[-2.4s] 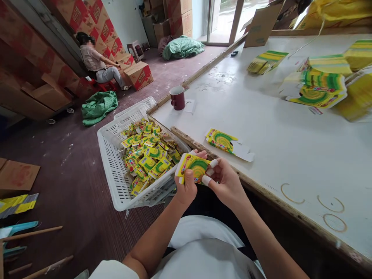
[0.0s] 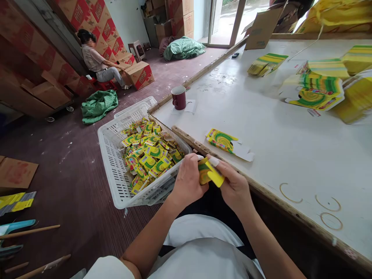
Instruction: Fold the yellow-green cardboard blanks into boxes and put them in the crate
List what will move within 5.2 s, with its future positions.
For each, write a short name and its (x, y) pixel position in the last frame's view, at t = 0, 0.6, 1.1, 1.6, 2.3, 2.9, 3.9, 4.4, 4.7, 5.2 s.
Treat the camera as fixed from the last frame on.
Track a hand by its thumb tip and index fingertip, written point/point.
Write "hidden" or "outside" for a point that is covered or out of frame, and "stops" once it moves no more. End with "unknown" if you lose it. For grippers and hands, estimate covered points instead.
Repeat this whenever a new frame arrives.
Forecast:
yellow-green cardboard box: (222, 140) (222, 140) (221, 140) (221, 138) (198, 166) (203, 169) (208, 174) (208, 170) (210, 170) hidden
left hand: (206, 178)/(204, 162) (209, 179)/(202, 162) (183, 170)/(175, 157) (206, 182)/(200, 166) unknown
right hand: (215, 172)/(207, 158) (209, 176)/(209, 162) (234, 152)/(233, 142) (233, 150)/(232, 139) (199, 178)/(202, 169) (215, 172)/(215, 158) (211, 176)/(202, 163) (217, 174)/(208, 170) (214, 177)/(212, 172) (230, 152)/(224, 147)

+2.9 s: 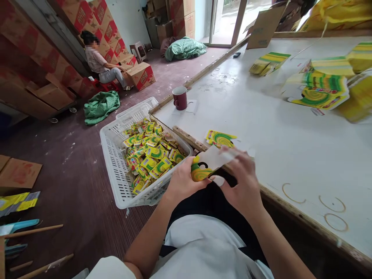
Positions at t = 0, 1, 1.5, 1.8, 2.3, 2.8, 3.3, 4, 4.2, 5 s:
yellow-green cardboard box: (221, 139) (221, 139) (221, 139) (221, 139) (220, 140) (219, 137) (199, 164) (207, 171) (212, 178) (207, 173)
left hand: (213, 182)/(202, 162) (213, 182)/(205, 158) (209, 181)/(201, 164) (212, 181)/(205, 165) (163, 167)/(156, 157) (204, 171)/(199, 151) (192, 162)/(198, 156) (215, 187)/(207, 165) (217, 190)/(212, 163) (208, 183)/(203, 161)
right hand: (215, 171)/(215, 157) (211, 175)/(202, 162) (217, 173)/(208, 170) (214, 177)/(212, 171) (231, 151)/(224, 146) (220, 158)/(232, 147) (201, 178)/(205, 169) (214, 166)/(226, 143) (212, 165)/(210, 151) (208, 180)/(200, 176)

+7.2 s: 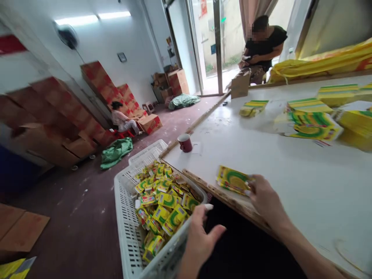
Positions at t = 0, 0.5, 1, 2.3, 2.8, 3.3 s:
yellow-green cardboard box: (234, 181) (213, 213) (226, 209) (230, 227) (233, 222) (225, 214)
left hand: (221, 225)/(212, 207) (196, 198)/(211, 199) (221, 204)/(220, 206) (246, 230)/(231, 204) (243, 237)/(231, 218) (227, 225)/(217, 206)
right hand: (252, 187)/(247, 179) (228, 226)/(221, 208) (242, 217)/(233, 212) unknown

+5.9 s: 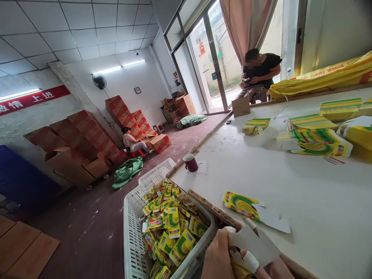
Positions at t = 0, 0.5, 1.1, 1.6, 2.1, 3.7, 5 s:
yellow-green cardboard box: (241, 261) (239, 265) (236, 252) (234, 260) hidden hidden hidden
yellow-green cardboard box: (242, 205) (242, 205) (242, 205) (242, 205) (240, 204) (220, 240) (224, 253)
left hand: outside/(235, 240) (248, 274)/(232, 240) (236, 267)/(227, 241) outside/(232, 256) (194, 233)/(181, 217) (203, 232)/(205, 226) (235, 264)/(202, 212)

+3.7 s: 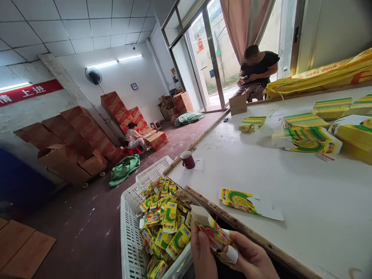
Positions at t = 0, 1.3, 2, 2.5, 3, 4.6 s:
yellow-green cardboard box: (215, 235) (219, 247) (243, 272) (231, 253) (229, 243) hidden
yellow-green cardboard box: (238, 200) (238, 200) (238, 200) (238, 200) (238, 200) (213, 236)
left hand: (199, 228)/(201, 222) (229, 257)/(199, 208) outside/(241, 259) (237, 272)/(228, 240) (232, 259)/(224, 233) unknown
right hand: (219, 251)/(210, 240) (238, 249)/(228, 252) (242, 256)/(229, 226) (242, 260)/(226, 233) (237, 256)/(229, 225) (219, 258)/(218, 236)

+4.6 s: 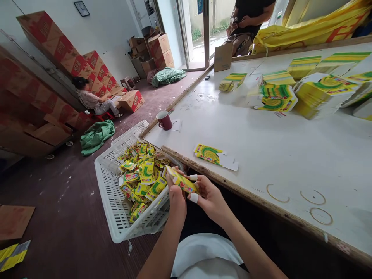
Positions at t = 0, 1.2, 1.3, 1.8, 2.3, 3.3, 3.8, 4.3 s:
yellow-green cardboard box: (182, 181) (197, 191) (194, 188) (194, 188) (150, 161) hidden hidden hidden
yellow-green cardboard box: (208, 153) (208, 153) (208, 153) (208, 153) (208, 153) (198, 157) (184, 180) (188, 186)
right hand: (185, 196)/(186, 181) (196, 189)/(189, 173) (195, 192)/(188, 175) (201, 194)/(193, 189) (210, 167)/(213, 151) (209, 170)/(211, 156) (191, 191)/(189, 183) (203, 188)/(195, 187)

